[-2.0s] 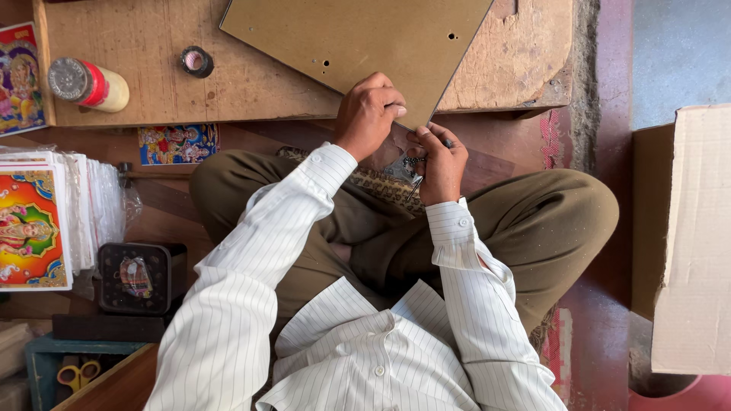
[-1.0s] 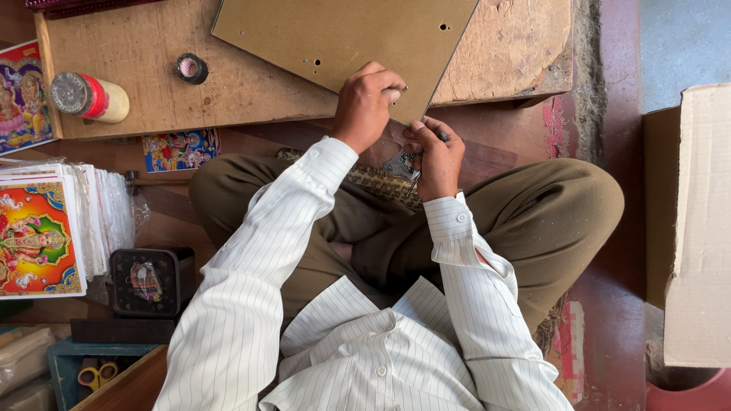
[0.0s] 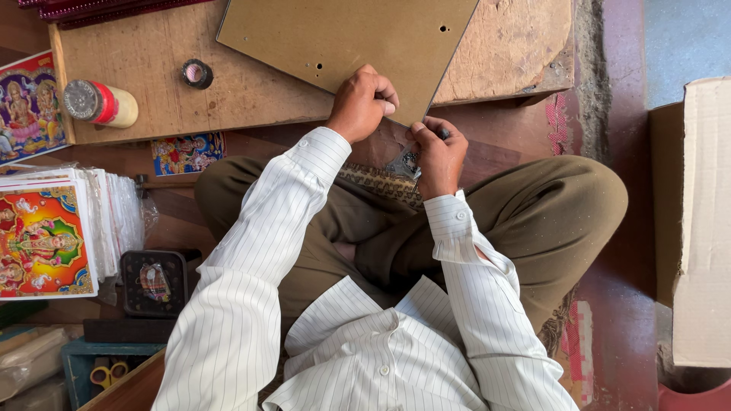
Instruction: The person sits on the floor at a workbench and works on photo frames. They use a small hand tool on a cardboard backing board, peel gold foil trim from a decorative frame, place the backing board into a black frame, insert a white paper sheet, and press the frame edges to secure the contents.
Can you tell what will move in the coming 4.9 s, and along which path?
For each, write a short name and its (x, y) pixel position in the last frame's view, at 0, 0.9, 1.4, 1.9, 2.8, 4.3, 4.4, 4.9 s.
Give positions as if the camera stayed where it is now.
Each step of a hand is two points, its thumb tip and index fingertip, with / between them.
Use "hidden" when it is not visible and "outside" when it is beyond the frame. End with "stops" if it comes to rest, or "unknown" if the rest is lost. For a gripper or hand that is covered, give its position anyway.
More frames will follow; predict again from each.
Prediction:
magenta photo frame with brown backing board: (359, 41) (359, 43) (367, 35) (378, 25) (390, 27) (388, 19) (377, 19) (380, 17)
small black screwdriver: (443, 134) (445, 130) (457, 156) (454, 49) (440, 50) (447, 43) (449, 37) (438, 40)
left hand: (390, 108)/(391, 105) (394, 99)/(389, 98) (399, 90)/(400, 79) (411, 63)/(416, 65) (420, 67)/(426, 63) (425, 63)/(432, 60) (441, 61)/(440, 46) (450, 52)/(438, 55)
right hand: (417, 126)/(417, 121) (419, 120)/(417, 116) (475, 124)/(491, 111) (453, 24)/(450, 10) (458, 39)/(452, 1) (438, 37)/(447, 26) (436, 35)/(449, 27) (439, 18)/(439, 13)

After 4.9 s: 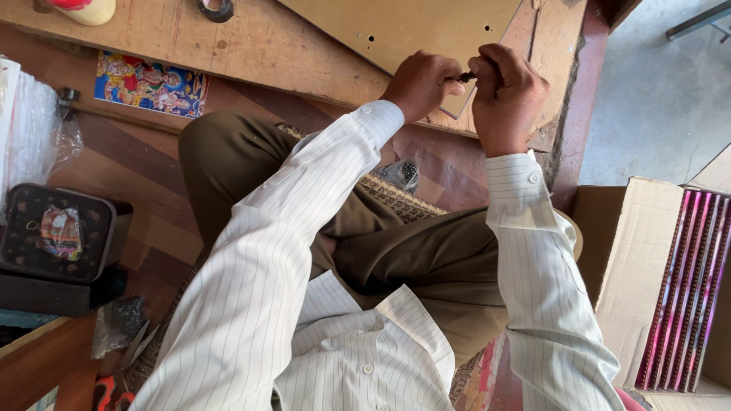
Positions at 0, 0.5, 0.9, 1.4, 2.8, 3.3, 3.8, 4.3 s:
magenta photo frame with brown backing board: (411, 31) (408, 30) (410, 30) (407, 30) (406, 31) (403, 17) (397, 7) (389, 47)
small black screwdriver: (473, 75) (475, 71) (476, 73) (472, 72) (471, 70) (483, 63) (468, 109) (408, 153)
left hand: (461, 87)/(449, 86) (460, 85)/(458, 82) (458, 88)/(458, 81) (455, 86)/(449, 83) (455, 87)/(450, 81) (453, 82)/(453, 76) (396, 73)/(353, 55) (307, 25)/(306, 21)
right hand: (480, 57)/(483, 53) (479, 53)/(488, 61) (484, 58)/(490, 50) (482, 59)/(479, 43) (482, 55)/(487, 50) (499, 50)/(506, 44) (450, 101)/(452, 101) (405, 154)/(401, 152)

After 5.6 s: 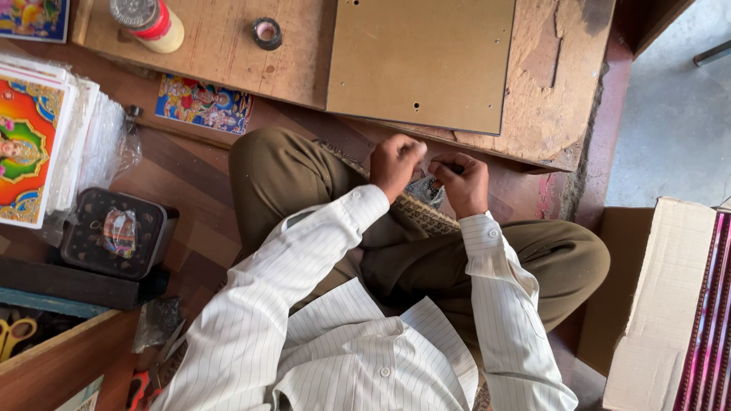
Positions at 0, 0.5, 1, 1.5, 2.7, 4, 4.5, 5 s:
magenta photo frame with brown backing board: (419, 60) (419, 60) (419, 60) (417, 67) (417, 68) (414, 77) stops
small black screwdriver: (450, 168) (440, 175) (450, 172) (470, 184) (464, 193) (465, 196) (466, 195) (451, 156)
left hand: (421, 143)/(418, 149) (419, 156)/(424, 157) (421, 152)/(425, 154) (405, 105)/(405, 103) (394, 89)/(395, 91) (402, 106)/(400, 103) stops
right hand: (435, 165)/(433, 162) (433, 164)/(433, 158) (436, 162)/(439, 151) (426, 155)/(423, 122) (423, 157)/(427, 126) (418, 156)/(426, 126) (419, 156)/(425, 128) (433, 143)/(449, 115)

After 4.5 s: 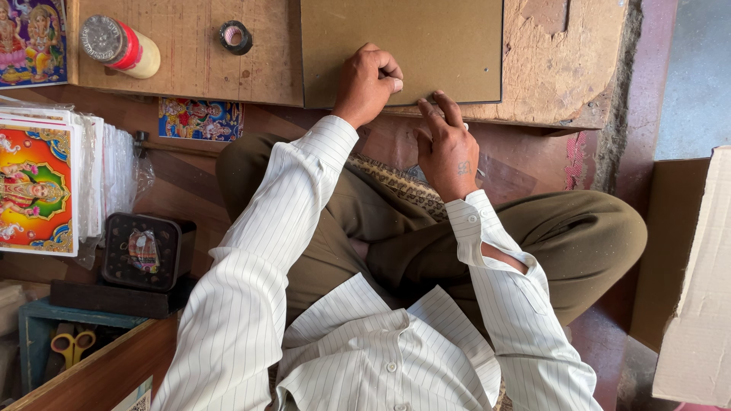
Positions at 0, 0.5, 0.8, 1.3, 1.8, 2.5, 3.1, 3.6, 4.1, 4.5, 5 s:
magenta photo frame with brown backing board: (402, 51) (404, 48) (407, 39) (414, 41) (416, 39) (417, 40) (415, 35) stops
small black screwdriver: (476, 171) (454, 130) (489, 78) (464, 77) (437, 68) (441, 67) (438, 62) (438, 62) (446, 58) (435, 72) (446, 57)
left hand: (400, 84)/(394, 82) (401, 83)/(398, 82) (409, 78)/(404, 76) (415, 82)/(412, 79) (413, 80)/(415, 81) (408, 78)/(415, 79) (412, 76)/(415, 80) (413, 78)/(418, 80) (414, 77)/(418, 81) (411, 76)/(415, 80) (430, 77)/(428, 72)
right hand: (421, 135)/(422, 104) (432, 120)/(446, 85) (487, 68)/(500, 18) (466, 67)/(472, 24) (435, 65)/(437, 20) (432, 64)/(441, 43) (425, 59)/(435, 40) (431, 57)/(438, 11) (436, 58)/(452, 44) (426, 66)/(441, 28) (429, 50)/(448, 40)

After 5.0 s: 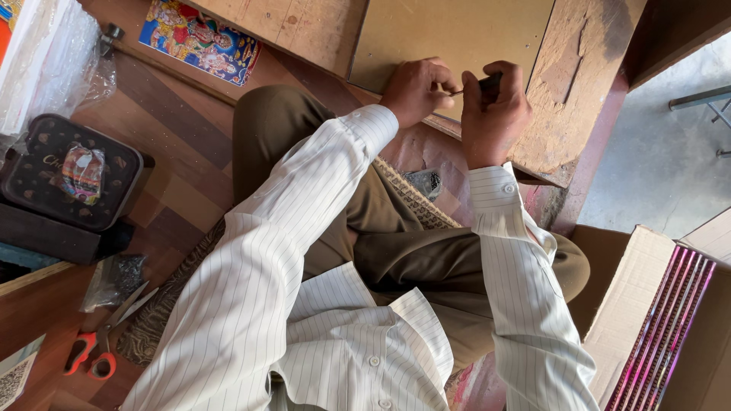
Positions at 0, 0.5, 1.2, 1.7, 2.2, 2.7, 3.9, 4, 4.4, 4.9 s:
small black screwdriver: (480, 87) (478, 84) (472, 79) (472, 80) (475, 81) (475, 83) (481, 86) (482, 86) (473, 73) (471, 73)
right hand: (467, 75)/(488, 73) (475, 69)/(487, 76) (481, 73)/(481, 49) (469, 72)/(481, 64) (472, 69)/(484, 70) (469, 66)/(485, 73) (480, 72)/(491, 83) (477, 70)/(490, 84) (473, 75)/(491, 44) (476, 76)/(483, 46)

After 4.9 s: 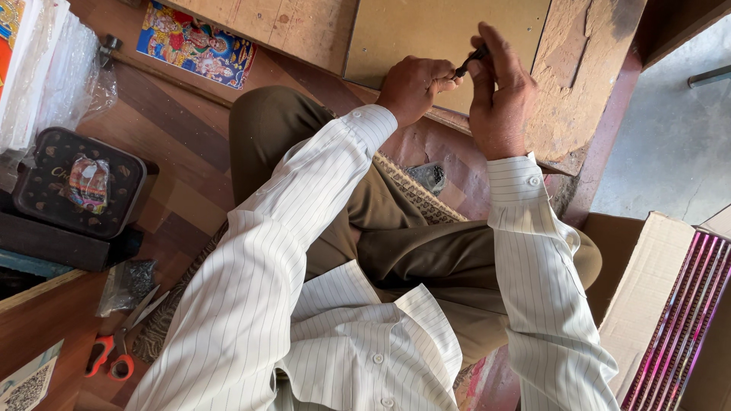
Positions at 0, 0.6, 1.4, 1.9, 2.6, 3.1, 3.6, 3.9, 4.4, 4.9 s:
magenta photo frame with brown backing board: (445, 49) (446, 46) (448, 45) (439, 58) (442, 30) (451, 1) (514, 66) (488, 107) (477, 121) (498, 142)
small black screwdriver: (468, 63) (472, 67) (470, 72) (575, 139) (398, 156) (393, 156) hidden hidden hidden hidden
left hand: (451, 77)/(458, 79) (457, 85)/(454, 83) (454, 84)/(454, 85) (434, 96)/(440, 86) (376, 22)/outside outside outside outside (371, 77)/(389, 85) (396, 124)/(411, 112)
right hand: (475, 64)/(481, 33) (473, 58)/(485, 55) (473, 62)/(479, 57) (582, 133)/(584, 134) (408, 144)/(414, 138) (506, 52)/(506, 59) (652, 70)/(671, 72) (606, 120)/(628, 124) (619, 163)/(654, 144) (439, 146)/(536, 55)

